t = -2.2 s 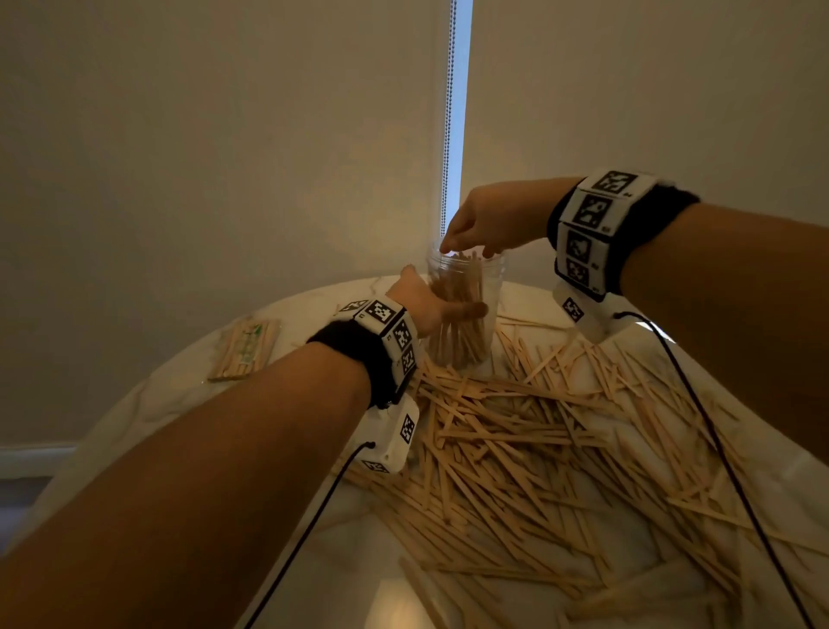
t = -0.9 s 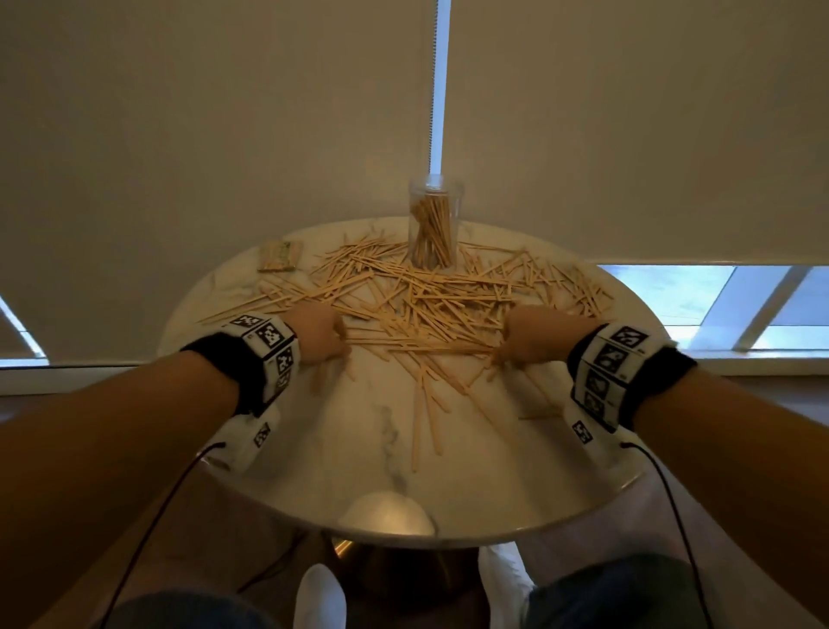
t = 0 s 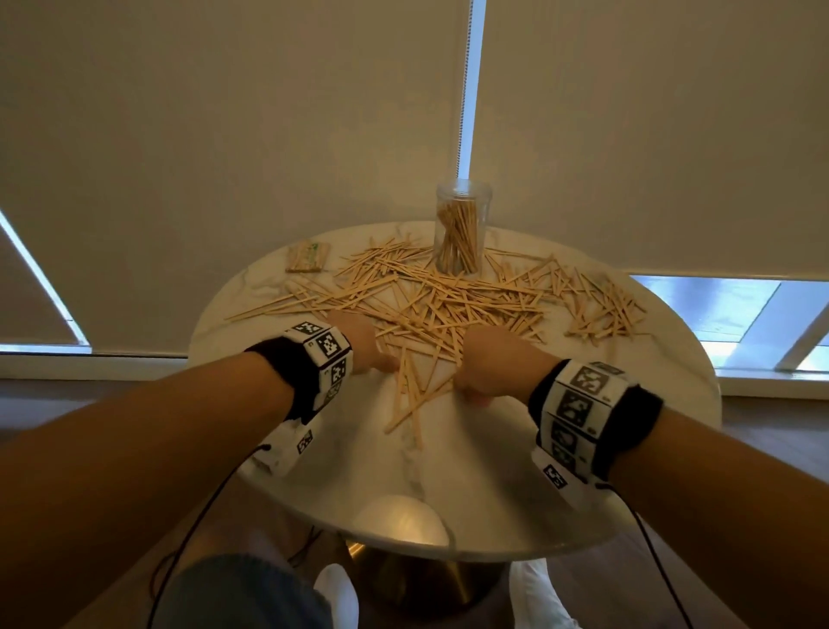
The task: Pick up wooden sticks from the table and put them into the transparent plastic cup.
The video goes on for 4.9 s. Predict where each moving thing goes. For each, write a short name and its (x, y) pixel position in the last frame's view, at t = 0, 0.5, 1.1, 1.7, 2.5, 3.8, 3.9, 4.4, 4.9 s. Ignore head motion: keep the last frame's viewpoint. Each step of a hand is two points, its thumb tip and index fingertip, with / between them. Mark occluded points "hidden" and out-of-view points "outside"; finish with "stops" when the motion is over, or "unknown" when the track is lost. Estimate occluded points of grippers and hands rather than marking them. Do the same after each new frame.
bundle of wooden sticks: hidden hidden (439, 334) (444, 338) (442, 335) (463, 238) (462, 230) (457, 234) (451, 233)
left hand: (404, 360)/(357, 367) (431, 372)/(388, 350) (424, 327)/(405, 333) (441, 336)/(415, 322) (422, 340)/(407, 332) (428, 261)/(429, 275) (434, 249)/(432, 268) (450, 235)/(465, 244) (449, 222)/(457, 242)
right hand: (464, 378)/(476, 387) (495, 349)/(525, 347) (474, 334)/(446, 323) (475, 342)/(467, 330) (476, 346)/(457, 341) (491, 236)/(486, 238) (491, 224)/(487, 229) (451, 245)/(449, 253) (451, 254)/(453, 274)

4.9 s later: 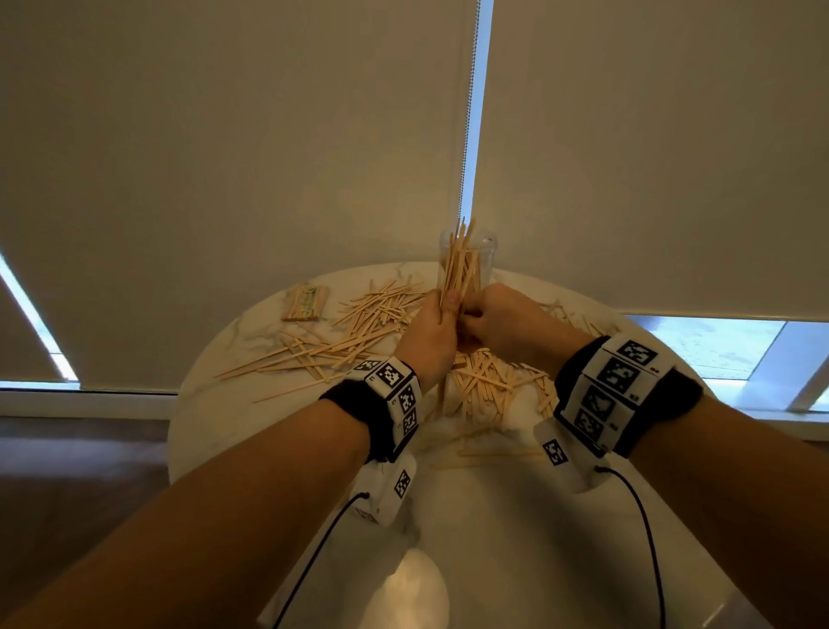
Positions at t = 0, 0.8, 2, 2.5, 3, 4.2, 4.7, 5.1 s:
bundle of wooden sticks: (456, 296) (465, 277) (411, 287) (438, 299) (397, 258) (454, 338) (460, 320) (450, 328)
left hand: (453, 286)/(462, 304) (492, 277)/(469, 310) (425, 259)/(436, 282) (444, 263)/(471, 292) (419, 238)/(423, 271) (484, 356)/(461, 362) (380, 249)/(402, 298) (434, 284)/(444, 312)
right hand: (456, 318)/(458, 339) (480, 293)/(446, 282) (422, 329)/(426, 328) (449, 257)/(453, 254) (427, 371)/(425, 381) (448, 318)/(473, 328) (515, 285)/(537, 311) (478, 296)/(499, 331)

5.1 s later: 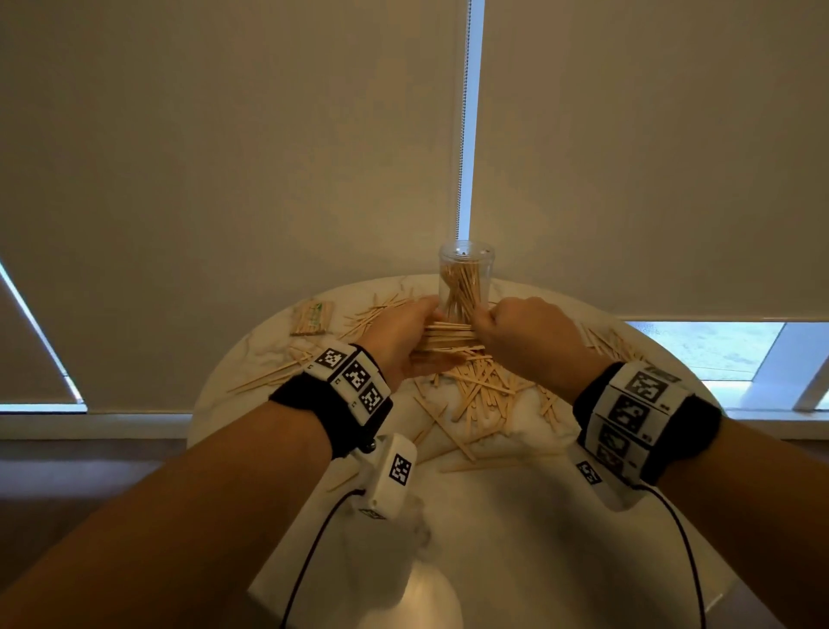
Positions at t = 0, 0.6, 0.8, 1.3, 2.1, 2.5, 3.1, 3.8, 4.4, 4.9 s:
bundle of wooden sticks: (453, 336) (451, 343) (458, 328) (498, 216) (469, 272) (466, 286) hidden hidden hidden hidden
left hand: (437, 296)/(448, 322) (458, 311)/(460, 338) (452, 313)/(451, 328) (462, 277)/(425, 267) (481, 280)/(450, 259) (471, 298)/(433, 276) (416, 438)/(398, 420) (400, 412)/(396, 406) (392, 410)/(392, 400) (391, 388)/(379, 400)
right hand: (478, 305)/(500, 337) (466, 303)/(488, 343) (463, 286)/(491, 331) (511, 187)/(527, 204) (449, 243)/(461, 251) (470, 240)/(475, 250) (446, 387)/(494, 391) (477, 396)/(496, 391) (479, 389)/(490, 396) (489, 398)/(495, 404)

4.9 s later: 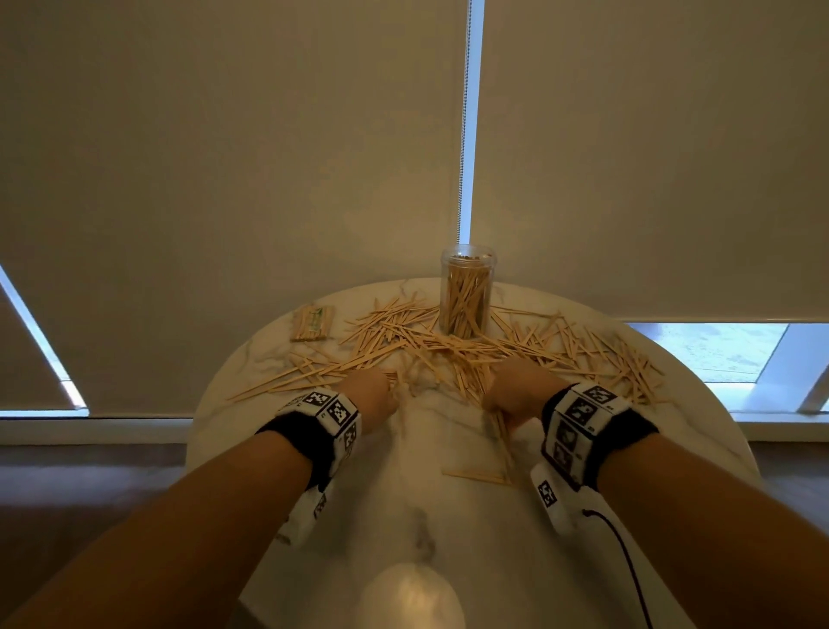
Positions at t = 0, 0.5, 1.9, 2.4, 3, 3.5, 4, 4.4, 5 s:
bundle of wooden sticks: (494, 409) (478, 362) (454, 295) (494, 286) (451, 271) (427, 257) (458, 252) (459, 254) (462, 283)
left hand: (392, 396)/(380, 408) (447, 317)/(440, 367) (459, 281)/(476, 282) (513, 295)/(518, 309) (456, 251)/(472, 259) (422, 232)/(434, 243) (478, 247)/(496, 262) (483, 250)/(501, 259) (442, 238)/(467, 256)
right hand: (492, 406)/(498, 412) (470, 363)/(470, 374) (464, 276)/(468, 267) (480, 240)/(470, 223) (457, 278)/(452, 279) (442, 283)/(446, 285) (482, 269)/(488, 289) (472, 271)/(478, 277) (473, 292)/(483, 300)

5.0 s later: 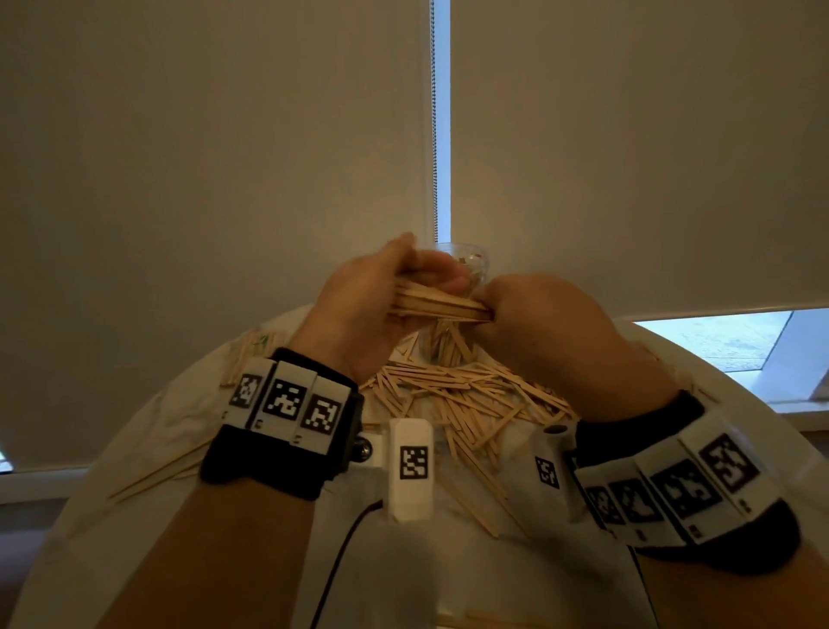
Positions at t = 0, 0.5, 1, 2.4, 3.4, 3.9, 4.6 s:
bundle of wooden sticks: (443, 305) (477, 312) (475, 306) (452, 288) (456, 323) hidden hidden
bundle of wooden sticks: hidden hidden hidden hidden hidden (696, 427) (554, 442)
left hand: (408, 239)/(447, 262) (475, 304)/(466, 307) (473, 278)/(477, 289) (471, 290)/(427, 278) outside/(560, 615) outside/(530, 623) (430, 481)/(421, 472)
right hand: (459, 315)/(475, 326) (476, 330)/(486, 320) (466, 303)/(484, 304) (440, 255)/(458, 263) (607, 487)/(632, 486) (732, 423)/(740, 435) (543, 456)/(575, 455)

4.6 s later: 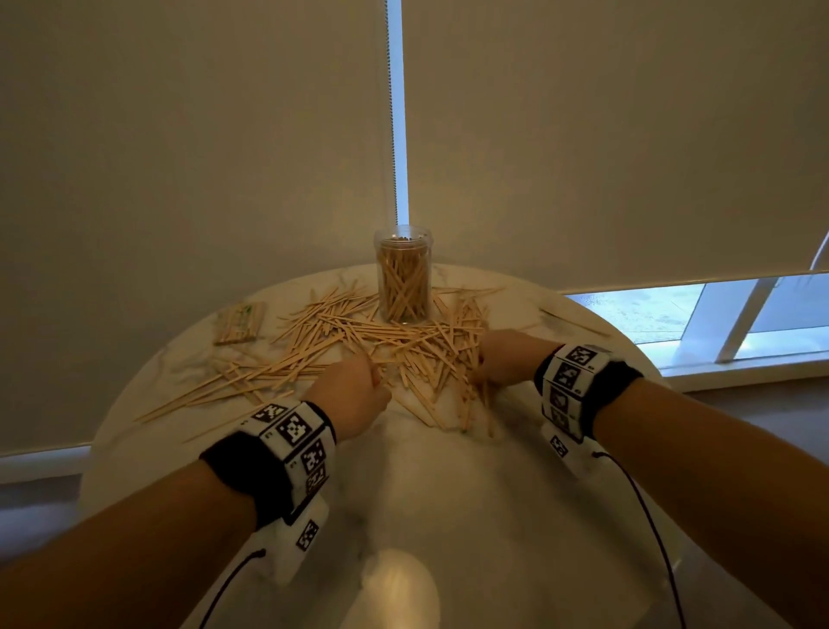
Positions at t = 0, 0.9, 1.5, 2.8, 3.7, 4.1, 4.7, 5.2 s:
bundle of wooden sticks: (471, 363) (470, 397) (402, 375) (383, 347) (394, 354) (399, 357) (351, 345) (370, 334)
left hand: (384, 389)/(377, 386) (386, 364)/(392, 387) (419, 332)/(413, 359) (396, 341)/(409, 336) (427, 344)/(420, 373) (436, 339)/(419, 373) (343, 296)/(358, 322) (405, 317)/(427, 341)
right hand: (467, 377)/(489, 376) (469, 402)/(475, 404) (394, 392)/(389, 399) (358, 279)/(383, 278) (384, 263)/(407, 249) (387, 254)/(385, 272) (352, 445)/(361, 410) (393, 361)/(397, 378)

